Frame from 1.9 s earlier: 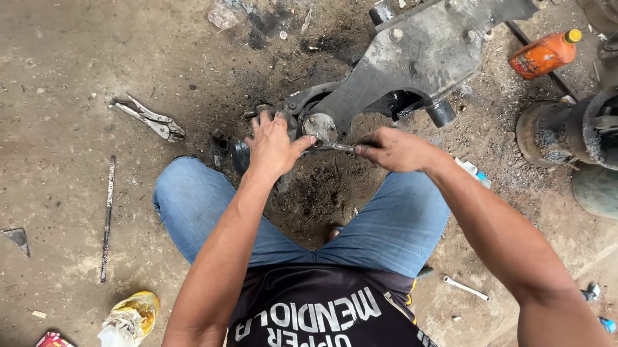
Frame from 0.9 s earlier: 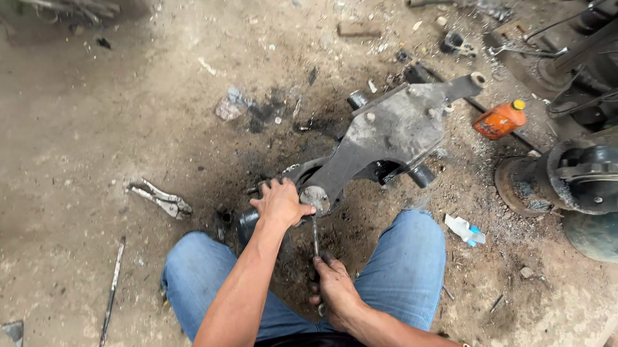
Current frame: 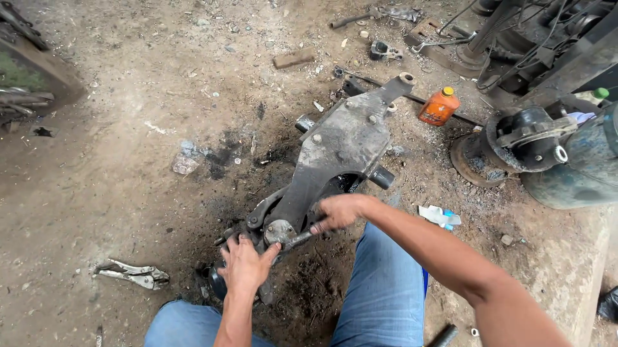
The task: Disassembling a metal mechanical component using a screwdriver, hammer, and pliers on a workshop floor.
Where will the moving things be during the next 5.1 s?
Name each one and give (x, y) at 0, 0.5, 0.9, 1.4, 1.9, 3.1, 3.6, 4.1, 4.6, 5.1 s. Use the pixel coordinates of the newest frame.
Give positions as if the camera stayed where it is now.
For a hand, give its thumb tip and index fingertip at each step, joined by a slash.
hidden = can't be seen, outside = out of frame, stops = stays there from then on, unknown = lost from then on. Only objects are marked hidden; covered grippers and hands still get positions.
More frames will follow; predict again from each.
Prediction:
steel wrench: (307, 235) (309, 239) (315, 255) (313, 267) (313, 263) (301, 219) (306, 224) (308, 228) (307, 234) (306, 238)
left hand: (277, 245)/(244, 240) (278, 245)/(246, 237) (278, 245)/(249, 236) (280, 243)/(250, 233) (277, 238)/(248, 236) (266, 226)/(259, 228) stops
right hand: (311, 233)/(323, 234) (315, 238)/(336, 238) (321, 256)/(331, 271) (318, 270)/(323, 282) (321, 269)/(329, 279) (307, 218)/(325, 223) (312, 222)/(324, 229) (312, 224)/(324, 234) (316, 231)/(326, 242) (315, 238)/(325, 252)

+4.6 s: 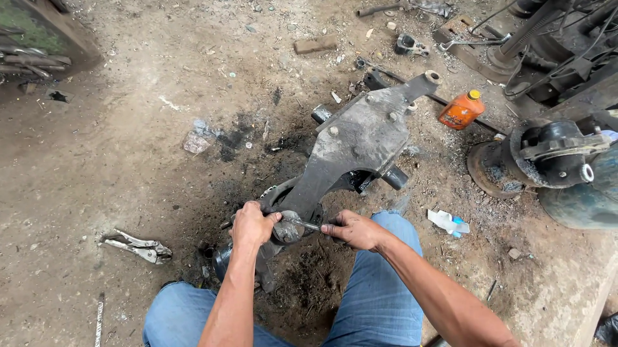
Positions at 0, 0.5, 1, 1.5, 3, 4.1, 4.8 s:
steel wrench: (315, 227) (314, 231) (314, 229) (328, 205) (314, 218) (316, 230) (319, 240)
left hand: (275, 216)/(267, 214) (274, 216)/(268, 212) (278, 217)/(265, 216) (282, 212)/(273, 213) (285, 238)/(263, 225) (283, 236)/(258, 221) (283, 235)/(253, 215)
right hand: (324, 225)/(333, 237) (322, 232)/(331, 247) (318, 230)/(330, 245) (327, 215)/(330, 209) (319, 216)/(333, 216) (319, 225)/(339, 233) (324, 237)/(339, 250)

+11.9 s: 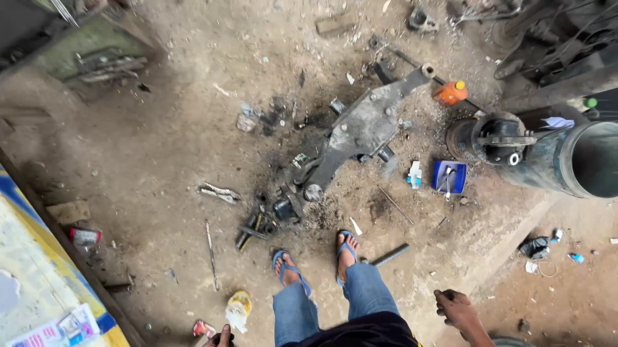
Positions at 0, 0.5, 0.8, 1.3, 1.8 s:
right hand: (434, 290)/(438, 302) (394, 331)/(395, 339) (388, 330)/(386, 332) (271, 270)/(278, 277) (405, 337)/outside

